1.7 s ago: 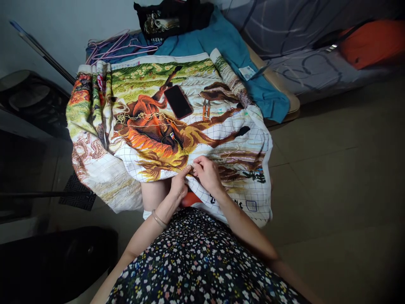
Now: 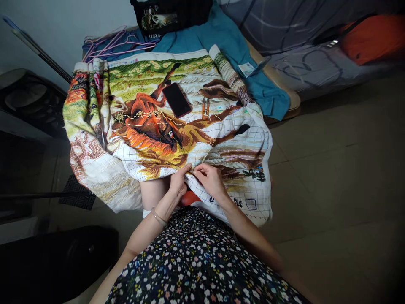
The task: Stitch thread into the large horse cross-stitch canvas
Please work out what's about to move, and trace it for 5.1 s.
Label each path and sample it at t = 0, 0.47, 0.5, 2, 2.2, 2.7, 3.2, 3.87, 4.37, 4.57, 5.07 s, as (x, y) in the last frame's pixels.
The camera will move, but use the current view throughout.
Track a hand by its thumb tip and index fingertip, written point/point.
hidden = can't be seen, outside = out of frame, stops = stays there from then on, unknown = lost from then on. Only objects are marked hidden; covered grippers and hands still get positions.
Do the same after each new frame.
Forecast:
needle with pale yellow thread: (193, 171) (192, 171) (192, 171) (196, 168) (195, 168) (195, 168) (193, 170) (194, 166) (341, 120) (347, 134) (197, 168)
right hand: (194, 170)/(193, 173) (193, 169)/(192, 173) (193, 169)/(192, 173) (199, 169)/(195, 170) (198, 168)/(194, 172) (197, 169)/(194, 172) (192, 169)/(192, 172) (195, 165)/(195, 159) (323, 117)/(302, 126) (340, 126)/(335, 142) (199, 169)/(194, 169)

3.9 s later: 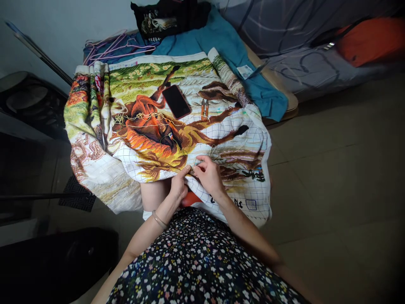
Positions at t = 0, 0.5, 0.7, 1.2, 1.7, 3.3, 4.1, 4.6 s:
needle with pale yellow thread: (193, 167) (336, 121) (342, 134) (196, 169) (196, 169) (194, 166) (356, 117) hidden
right hand: (194, 166)/(195, 160) (319, 118)/(299, 127) (335, 127)/(331, 143) (199, 170)/(194, 170) (198, 170)/(194, 172) (195, 164)/(194, 163) (346, 109)/(331, 118) unknown

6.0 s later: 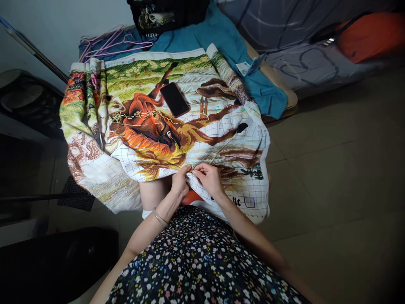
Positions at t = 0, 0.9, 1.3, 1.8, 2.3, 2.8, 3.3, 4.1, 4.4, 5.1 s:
needle with pale yellow thread: (193, 169) (191, 170) (192, 166) (368, 126) (196, 167) (194, 167) (192, 170) stops
right hand: (193, 170)/(193, 172) (193, 169)/(191, 171) (194, 164)/(195, 159) (349, 124)/(307, 125) (201, 169)/(198, 168) (198, 169)/(192, 168) (192, 171)/(192, 174) (194, 172)/(190, 171) stops

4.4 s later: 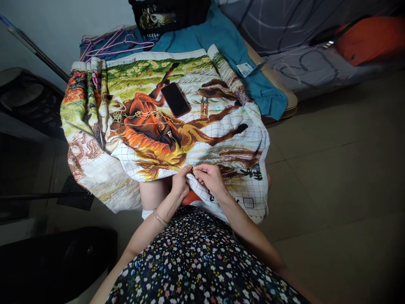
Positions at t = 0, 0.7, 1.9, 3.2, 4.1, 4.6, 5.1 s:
needle with pale yellow thread: (192, 169) (192, 170) (191, 170) (384, 144) (194, 168) (193, 169) (191, 170)
right hand: (194, 171)/(192, 172) (194, 171)/(190, 171) (193, 169)/(189, 170) (367, 137)/(366, 150) (197, 169)/(191, 170) (194, 169)/(193, 172) (192, 170)/(191, 172)

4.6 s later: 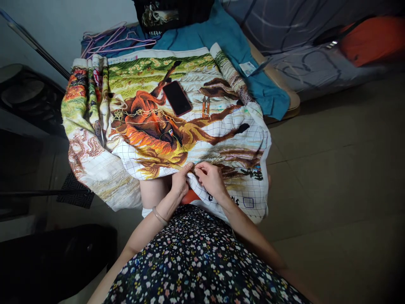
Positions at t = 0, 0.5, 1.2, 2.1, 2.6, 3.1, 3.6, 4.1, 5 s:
needle with pale yellow thread: (194, 168) (192, 169) (280, 141) (195, 166) (194, 168) (191, 169) (193, 165) (380, 147) (194, 166)
right hand: (195, 168)/(194, 171) (193, 169)/(192, 171) (268, 139)/(265, 144) (198, 168)/(193, 167) (196, 168)/(193, 170) (193, 169)/(192, 170) (193, 165)/(192, 161) (372, 138)/(377, 145) (197, 169)/(192, 167)

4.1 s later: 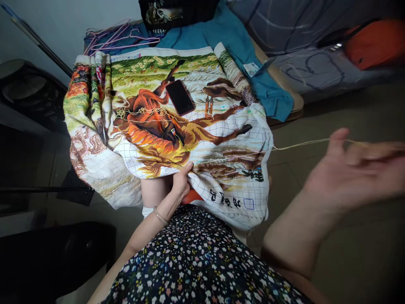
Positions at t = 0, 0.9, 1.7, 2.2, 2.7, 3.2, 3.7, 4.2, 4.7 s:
needle with pale yellow thread: (389, 150) (196, 166) (193, 168) (194, 163) (195, 167) stops
right hand: (380, 141)/(386, 148) (199, 168)/(193, 167) (194, 169)/(193, 171) (197, 162)/(194, 163) (196, 167)/(195, 169) stops

